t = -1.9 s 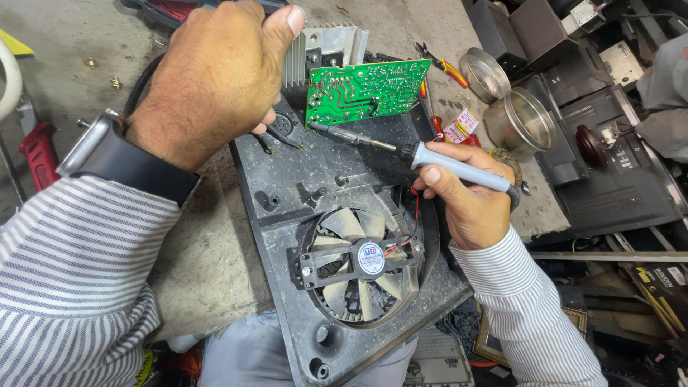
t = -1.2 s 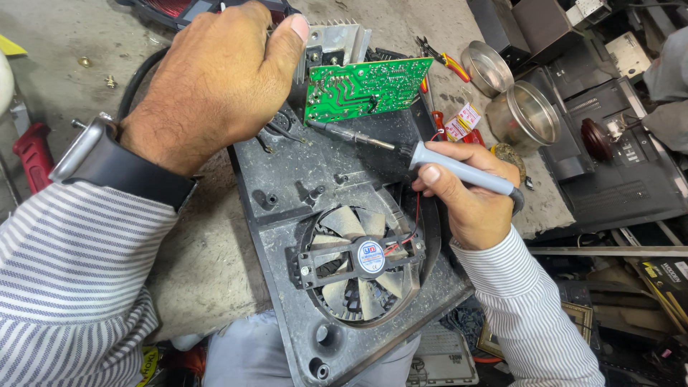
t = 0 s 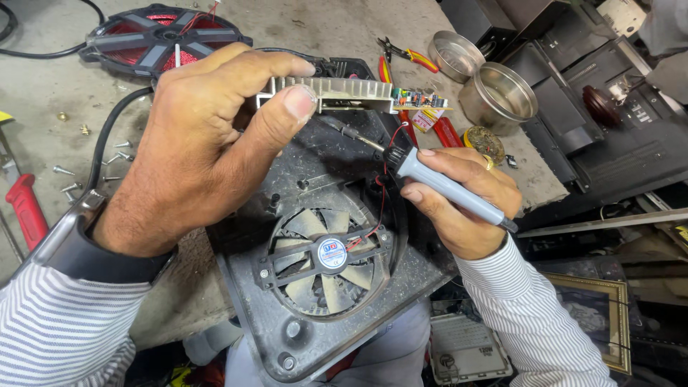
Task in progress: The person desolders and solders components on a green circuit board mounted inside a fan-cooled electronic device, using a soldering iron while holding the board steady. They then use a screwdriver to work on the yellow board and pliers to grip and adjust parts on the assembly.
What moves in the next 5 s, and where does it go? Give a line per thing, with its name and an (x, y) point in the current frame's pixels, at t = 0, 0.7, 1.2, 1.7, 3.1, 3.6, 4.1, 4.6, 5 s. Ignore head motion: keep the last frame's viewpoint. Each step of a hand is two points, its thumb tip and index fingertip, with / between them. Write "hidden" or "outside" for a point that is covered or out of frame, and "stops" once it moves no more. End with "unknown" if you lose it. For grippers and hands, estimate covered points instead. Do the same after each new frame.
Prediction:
green and yellow circuit board with heatsink: (360, 95) (361, 94) (352, 90) (339, 108) (303, 87) (300, 88) (298, 89) (300, 91) (296, 98)
grey-handled soldering iron: (411, 164) (407, 164) (402, 167) (523, 221) (421, 199) (384, 187) (383, 189) (377, 201) (408, 211)
left hand: (306, 101)/(302, 67) (300, 100)/(298, 69) (296, 95)/(293, 69) (289, 126)/(287, 82) (234, 38)/(230, 88) (242, 44)/(234, 93) (242, 46)/(230, 96) (252, 56)/(232, 102) (235, 63)/(240, 100)
right hand: (405, 190)/(426, 153) (401, 188)/(420, 154) (398, 191)/(417, 156) (517, 240)/(542, 210) (426, 215)/(441, 184) (386, 205)/(402, 176) (383, 206)/(398, 176) (376, 219)/(391, 192) (413, 220)/(432, 199)

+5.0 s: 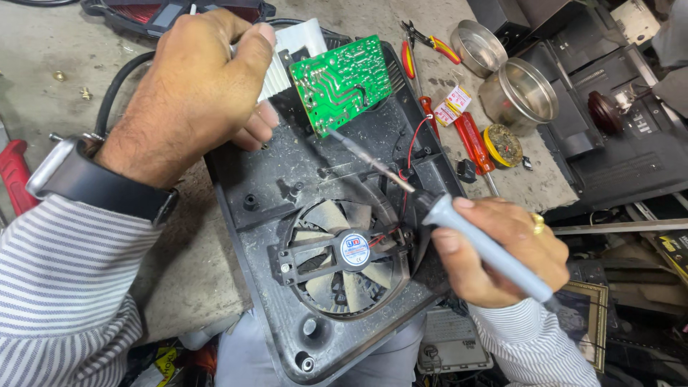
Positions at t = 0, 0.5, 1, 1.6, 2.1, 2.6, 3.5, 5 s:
green and yellow circuit board with heatsink: (328, 78) (335, 84) (340, 85) (338, 83) (340, 82) (346, 47) (331, 59) (366, 166)
grey-handled soldering iron: (439, 212) (450, 202) (436, 202) (409, 236) (419, 215) (511, 212) (603, 233) (628, 255)
left hand: (267, 33)/(266, 75) (265, 50)/(254, 101) (270, 54)/(258, 104) (269, 51)/(258, 102) (269, 49)/(257, 99) (291, 10)/(298, 62) (294, 31)/(293, 74) (350, 262)/(375, 217)
right hand: (444, 221)/(466, 201) (476, 204)/(475, 197) (463, 203)/(464, 193) (432, 242)/(455, 230) (443, 223)/(461, 204) (500, 219)/(524, 193) (587, 238)/(603, 223) (649, 287)/(642, 274)

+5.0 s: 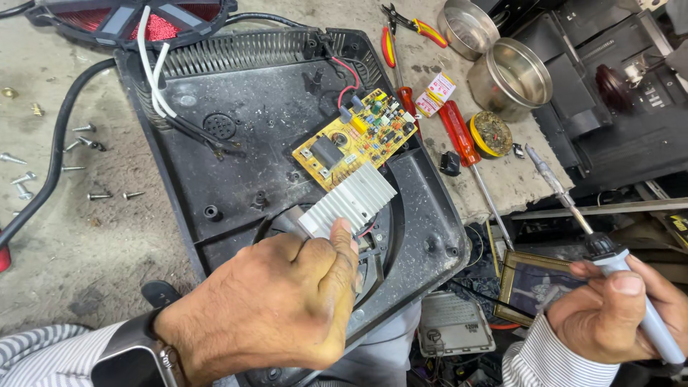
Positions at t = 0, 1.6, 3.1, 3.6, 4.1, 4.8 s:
green and yellow circuit board with heatsink: (353, 159) (339, 161) (339, 161) (339, 161) (339, 161) (328, 114)
grey-handled soldering iron: (605, 253) (544, 261) (510, 226) stops
right hand: (632, 281)/(627, 267) (559, 258)/(549, 257) (390, 333)/(390, 325) (301, 295)/(306, 280) (339, 191)/(325, 193) (405, 343)/(412, 338)

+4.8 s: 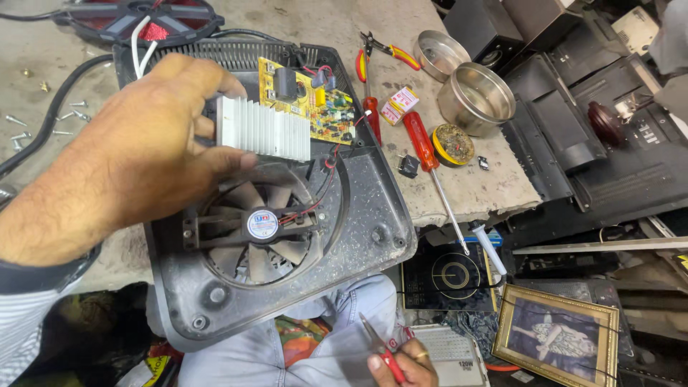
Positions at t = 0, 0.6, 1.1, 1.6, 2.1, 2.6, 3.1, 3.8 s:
green and yellow circuit board with heatsink: (292, 113) (301, 121) (300, 126) (300, 129) (301, 133) (306, 135) (308, 136) (304, 133)
red-handled long-nose pliers: (387, 355) (403, 136) (364, 97) (369, 113) (351, 86) (333, 88) (328, 79) (361, 109)
left hand: (244, 161)/(230, 101) (247, 178)/(249, 120) (246, 178)/(242, 125) (254, 187)/(247, 131) (255, 191)/(250, 133) (250, 194)/(247, 129) (246, 195)/(246, 132) (246, 190)/(239, 135)
right hand: (372, 357)/(381, 354) (409, 158)/(428, 146) (369, 108)/(385, 93) (371, 120)/(385, 108) (362, 95)/(368, 78) (349, 92)/(357, 81) (344, 79)/(348, 68) (343, 140)/(394, 112)

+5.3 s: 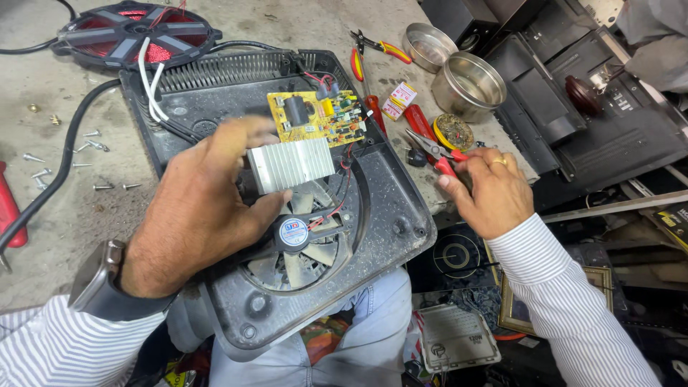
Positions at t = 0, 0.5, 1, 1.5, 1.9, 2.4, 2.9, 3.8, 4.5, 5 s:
green and yellow circuit board with heatsink: (310, 137) (278, 81) (281, 85) (277, 88) (275, 89) (268, 90) (269, 90) (262, 86) (264, 84) (273, 128)
grey-handled soldering iron: (468, 207) (468, 207) (479, 208) (541, 192) (263, 136) (261, 141) (302, 140) (167, 151) (278, 161) (598, 256)
left hand: (287, 190)/(271, 120) (215, 29)/(211, 85) (207, 58)/(208, 73) (223, 72)/(212, 87) (227, 87)/(208, 99) (228, 89)/(207, 101) (228, 91)/(207, 104) (230, 94)/(205, 105) (229, 85)/(203, 97) unknown
right hand: (445, 183)/(465, 167) (491, 258)/(463, 264) (523, 223)/(500, 214) (621, 240)/(604, 236) (413, 187)/(415, 173) (404, 181)/(403, 170) (421, 151)/(407, 157) (330, 217)/(336, 198) (380, 204)/(395, 183) (644, 289)/(621, 287)

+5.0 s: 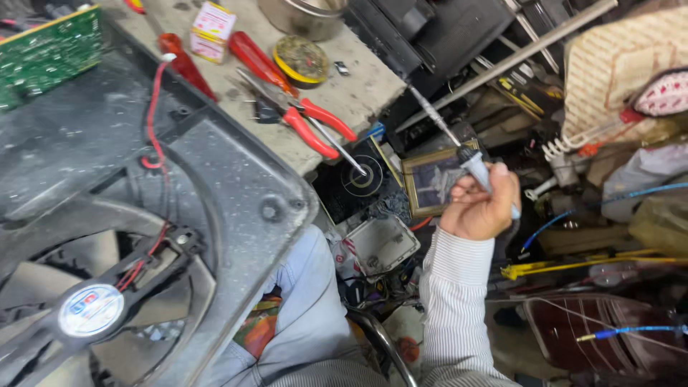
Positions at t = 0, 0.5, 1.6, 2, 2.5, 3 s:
green and yellow circuit board with heatsink: (10, 130) (70, 155) outside outside outside outside
grey-handled soldering iron: (471, 159) (381, 149) (316, 156) stops
red-handled long-nose pliers: (298, 112) (298, 112) (372, 46) (74, 59) outside (49, 67)
right hand: (507, 169)/(490, 173) (397, 136)/(390, 143) (334, 104)/(353, 32) (145, 45)/outside (46, 13)/outside (140, 51)/outside

